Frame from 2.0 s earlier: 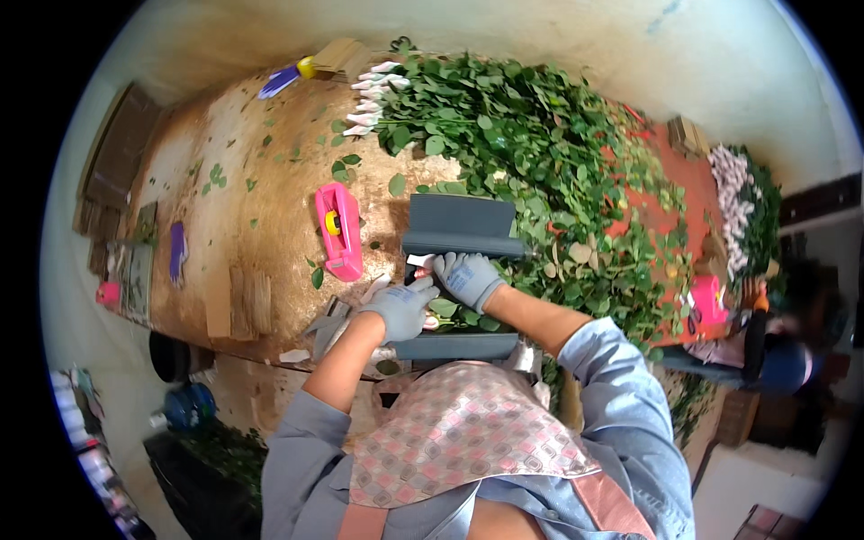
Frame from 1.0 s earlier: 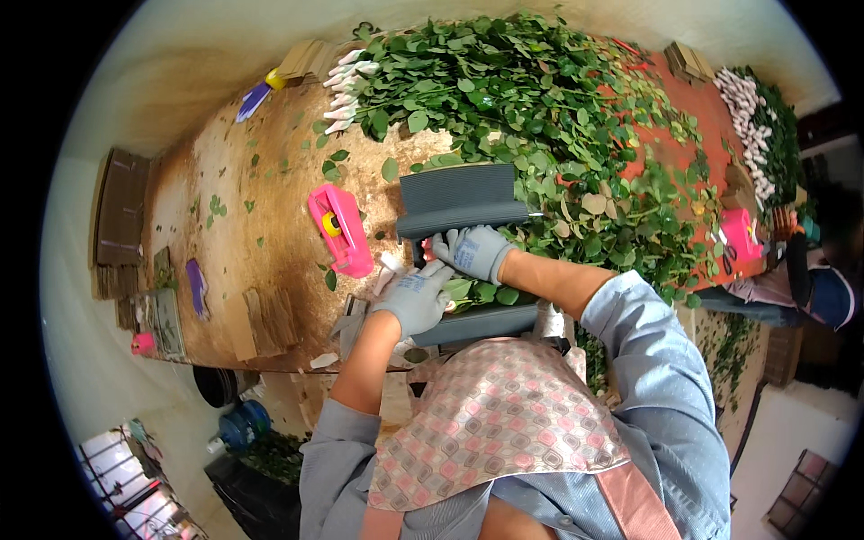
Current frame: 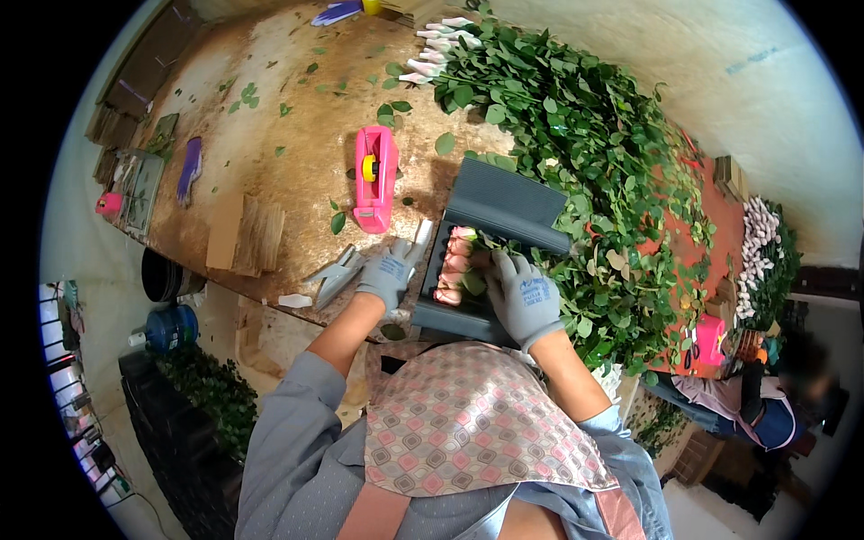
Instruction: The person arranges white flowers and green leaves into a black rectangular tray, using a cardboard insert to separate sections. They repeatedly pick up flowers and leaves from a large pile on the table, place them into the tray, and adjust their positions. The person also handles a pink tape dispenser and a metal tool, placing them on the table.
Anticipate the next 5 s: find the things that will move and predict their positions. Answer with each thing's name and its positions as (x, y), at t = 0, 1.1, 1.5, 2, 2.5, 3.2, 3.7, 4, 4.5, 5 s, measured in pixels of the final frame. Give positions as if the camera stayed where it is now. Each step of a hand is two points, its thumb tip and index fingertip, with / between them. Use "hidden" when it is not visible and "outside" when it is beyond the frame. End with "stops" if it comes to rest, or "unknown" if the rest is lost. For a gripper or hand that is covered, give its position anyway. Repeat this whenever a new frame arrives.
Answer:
black wrapping sheet: (509, 198) (509, 198) (509, 198) (500, 191) (482, 189) (484, 177) (510, 217) (515, 262) (472, 327) (476, 292)
left hand: (402, 273)/(417, 246) (366, 311)/(356, 302) (294, 322)/(289, 311) (301, 300)/(292, 278) (448, 312)/(460, 286) (440, 316)/(447, 292) (424, 220)/(401, 175) (410, 223)/(403, 223) (423, 301)/(448, 294) (406, 308)/(425, 288)
right hand: (495, 279)/(498, 253) (520, 302)/(527, 277) (508, 302)/(522, 276) (557, 204)/(572, 189) (523, 185)/(538, 161) (537, 163)/(541, 155) (580, 236)/(620, 202) (596, 312)/(627, 266) (514, 258)/(506, 244) (457, 295)/(462, 271)

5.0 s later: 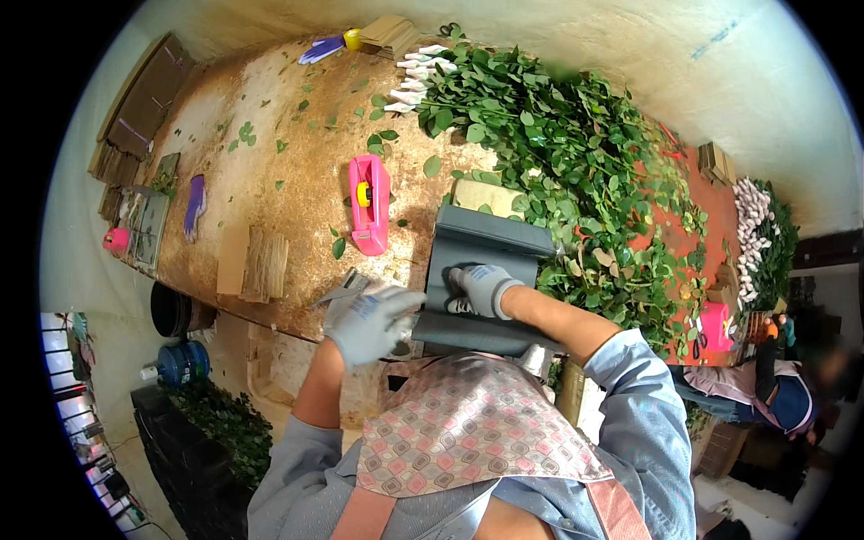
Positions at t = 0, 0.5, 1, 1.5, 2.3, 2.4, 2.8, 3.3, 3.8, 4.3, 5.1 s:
black wrapping sheet: (473, 304) (484, 322) (474, 304) (472, 281) (464, 284) (476, 293) (472, 293) (474, 291) (476, 293) (469, 297) (478, 293)
brown cardboard insert: (232, 259) (232, 259) (232, 259) (232, 259) (232, 259) (232, 259) (232, 259) (237, 246) (207, 224) (448, 270) (459, 272)
left hand: (404, 319)/(420, 298) (462, 317)/(459, 294) (449, 322)/(450, 315) (440, 309)/(446, 289) (439, 331)/(444, 311) (448, 336)/(452, 307) (267, 248)/(238, 235) (255, 267)/(217, 253) (241, 244)/(214, 219) (438, 276)/(442, 268) (450, 331)/(448, 313)
right hand: (454, 306)/(457, 284) (455, 299)/(456, 284) (459, 296)/(455, 283) (445, 291)/(448, 278) (446, 290)/(446, 283) (456, 297)/(459, 286) (463, 304)/(468, 283) (461, 301)/(465, 282) (455, 304)/(459, 278) (456, 304)/(452, 289) (464, 281)/(473, 285)

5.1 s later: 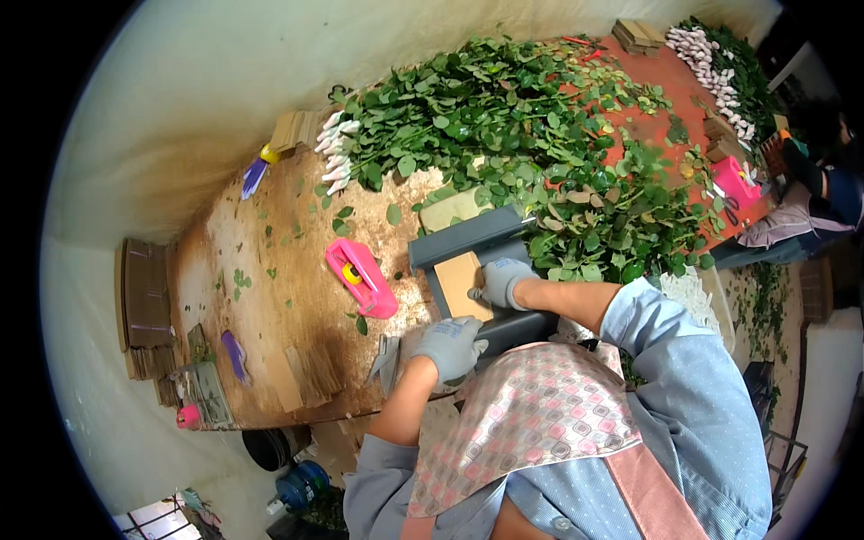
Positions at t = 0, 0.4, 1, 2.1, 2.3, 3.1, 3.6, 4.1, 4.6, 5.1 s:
leafy long-stemmed rose: hidden hidden hidden (433, 117) (393, 75) (558, 249) (540, 283) (540, 295) (538, 282) (537, 281)
white bud sleeve: hidden hidden hidden hidden (263, 157) (453, 290) (458, 316) (465, 328) hidden hidden
left hand: (483, 342)/(476, 327) (480, 337)/(474, 332) (474, 340)/(477, 327) (483, 357)/(481, 346) (481, 350)/(479, 341) (475, 343)/(478, 335) (481, 348)/(479, 329) (449, 337)/(443, 333) (405, 392)/(391, 370) (482, 343)/(485, 322)
right hand: (473, 292)/(486, 289) (474, 292)/(481, 278) (471, 292)/(457, 276) (426, 133)/(424, 133) (414, 76)/(404, 73) (585, 254)/(586, 245) (484, 308)/(476, 301) (487, 316)/(472, 310) (480, 321)/(486, 316) (490, 316)/(482, 312)

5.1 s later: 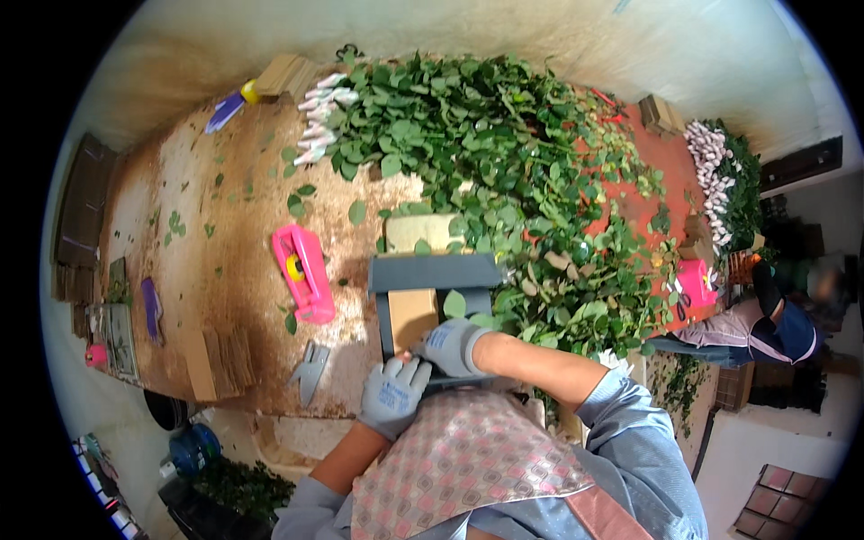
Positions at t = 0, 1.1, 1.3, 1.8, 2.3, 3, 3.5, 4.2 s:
leafy long-stemmed rose: hidden (455, 157) (479, 144) (469, 174) (442, 185) stops
leafy long-stemmed rose: hidden hidden hidden hidden (462, 109) (486, 42) (509, 216) (522, 316)
white bud sleeve: hidden hidden hidden hidden hidden hidden (325, 285) (395, 334)
right hand: (431, 360)/(423, 352) (444, 160)/(443, 157) (476, 158)/(470, 147) (487, 180)/(482, 176) (449, 116)/(451, 112) (481, 47)/(473, 35) (550, 214)/(550, 204) (431, 337)/(419, 324)

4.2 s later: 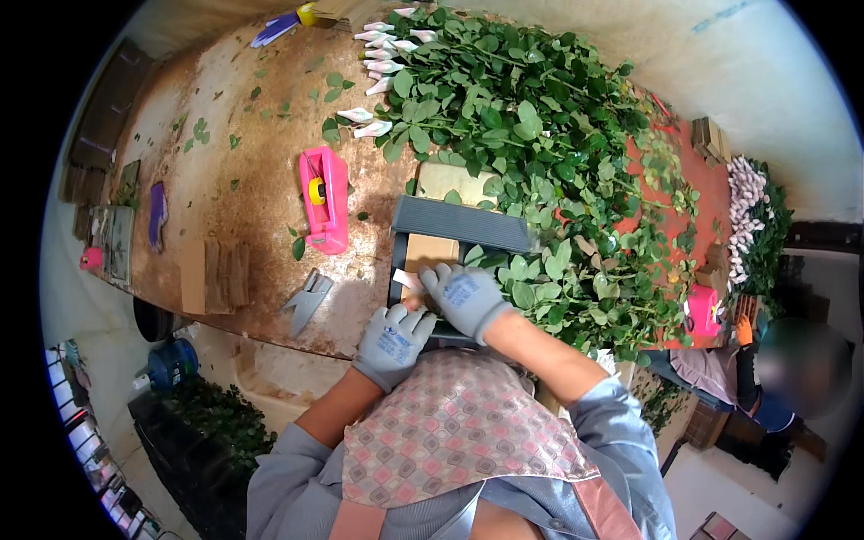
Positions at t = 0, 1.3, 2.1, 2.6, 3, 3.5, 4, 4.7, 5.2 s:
leafy long-stemmed rose: (540, 290) (526, 296) (514, 303) stops
leafy long-stemmed rose: hidden hidden (502, 88) (504, 61) outside (499, 58) hidden hidden hidden
leafy long-stemmed rose: hidden hidden hidden hidden hidden hidden (479, 63) outside (752, 38)
white bud sleeve: (406, 279) (356, 290) stops
left hand: (419, 338)/(428, 320) (401, 353)/(425, 322) (406, 343)/(420, 321) (402, 352)/(422, 332) (400, 349)/(419, 329) (393, 322)/(411, 300) (387, 325)/(407, 305) (412, 337)/(424, 322) (414, 328)/(425, 310)
right hand: (442, 290)/(433, 275) (430, 300)/(416, 283) (485, 90)/(482, 83) (500, 62)/(500, 61) (535, 3)/outside (455, 68)/(452, 58) (459, 76)/(461, 70) outside (726, 29)/(727, 17)

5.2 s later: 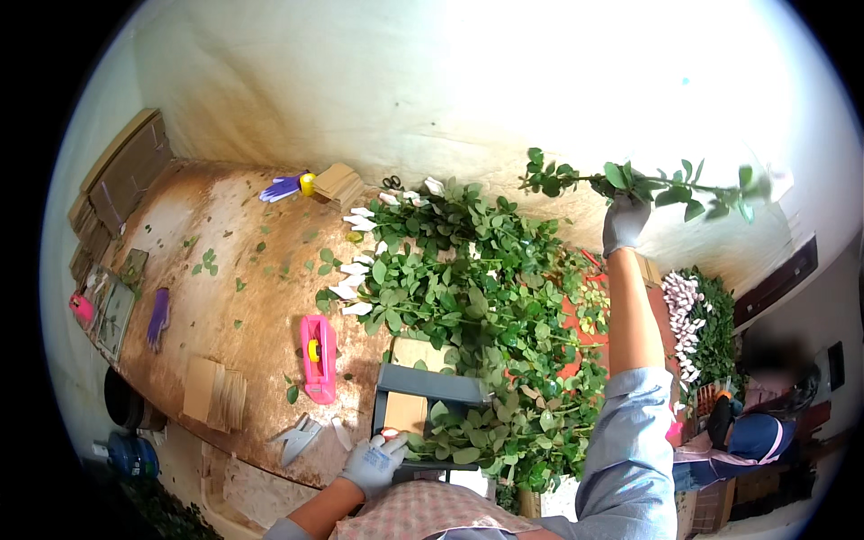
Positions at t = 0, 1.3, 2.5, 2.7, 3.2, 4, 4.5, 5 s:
leafy long-stemmed rose: (641, 184) (483, 327) (477, 419) (483, 422) (473, 435) (477, 430) stops
white bud sleeve: (775, 184) (367, 311) (381, 416) (393, 423) (384, 424) (360, 405) (346, 392) (346, 392)
left hand: (393, 465)/(402, 451) (388, 467)/(400, 451) (390, 465)/(404, 449) (392, 466)/(403, 451) (375, 427)/(376, 415) (368, 457)/(370, 428) (390, 469)/(402, 446) (390, 467)/(402, 440)
right hand: (621, 187)/(621, 175) (495, 334)/(489, 327) (407, 418)/(403, 408) (420, 426)/(412, 414) (410, 433)/(400, 414) (415, 427)/(404, 413) (419, 430)/(407, 415) (413, 435)/(401, 416)

